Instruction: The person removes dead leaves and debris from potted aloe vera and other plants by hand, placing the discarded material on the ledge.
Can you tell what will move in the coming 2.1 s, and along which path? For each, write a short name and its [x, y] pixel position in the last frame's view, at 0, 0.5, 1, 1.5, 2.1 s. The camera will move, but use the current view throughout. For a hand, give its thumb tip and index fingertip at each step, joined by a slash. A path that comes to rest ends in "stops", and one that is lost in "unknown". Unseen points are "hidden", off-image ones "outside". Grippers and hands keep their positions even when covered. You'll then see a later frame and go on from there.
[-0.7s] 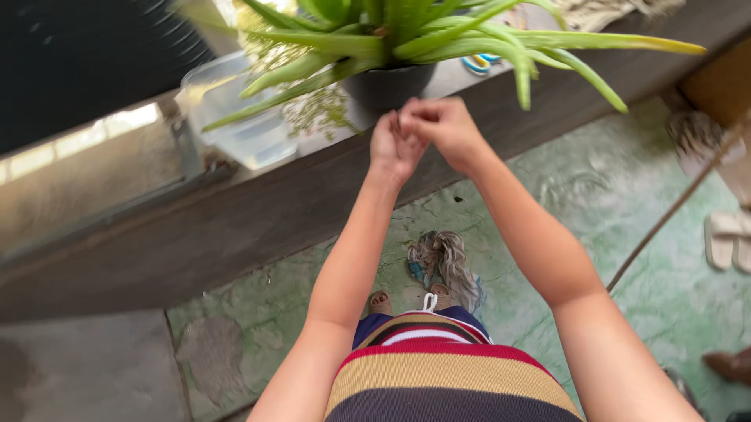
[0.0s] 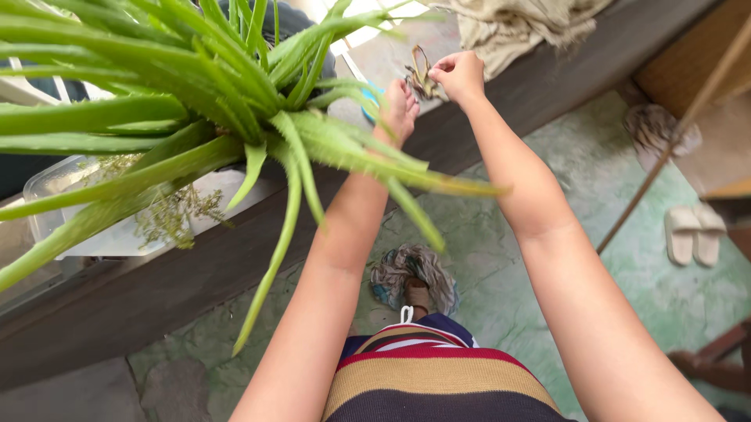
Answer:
dried brown leaf scraps: [420, 80] [408, 85] [399, 94] [403, 86] [425, 78]
blue-handled scissors: [370, 98] [370, 98] [350, 94] [345, 101] [363, 94]
left hand: [399, 85]/[403, 88] [389, 84]/[394, 87] [375, 114]/[371, 98] [383, 102]/[367, 82] [464, 135]/[468, 123]
right hand: [432, 74]/[434, 71] [419, 57]/[412, 50] [388, 118]/[394, 69] [394, 88]/[407, 53] [484, 147]/[480, 152]

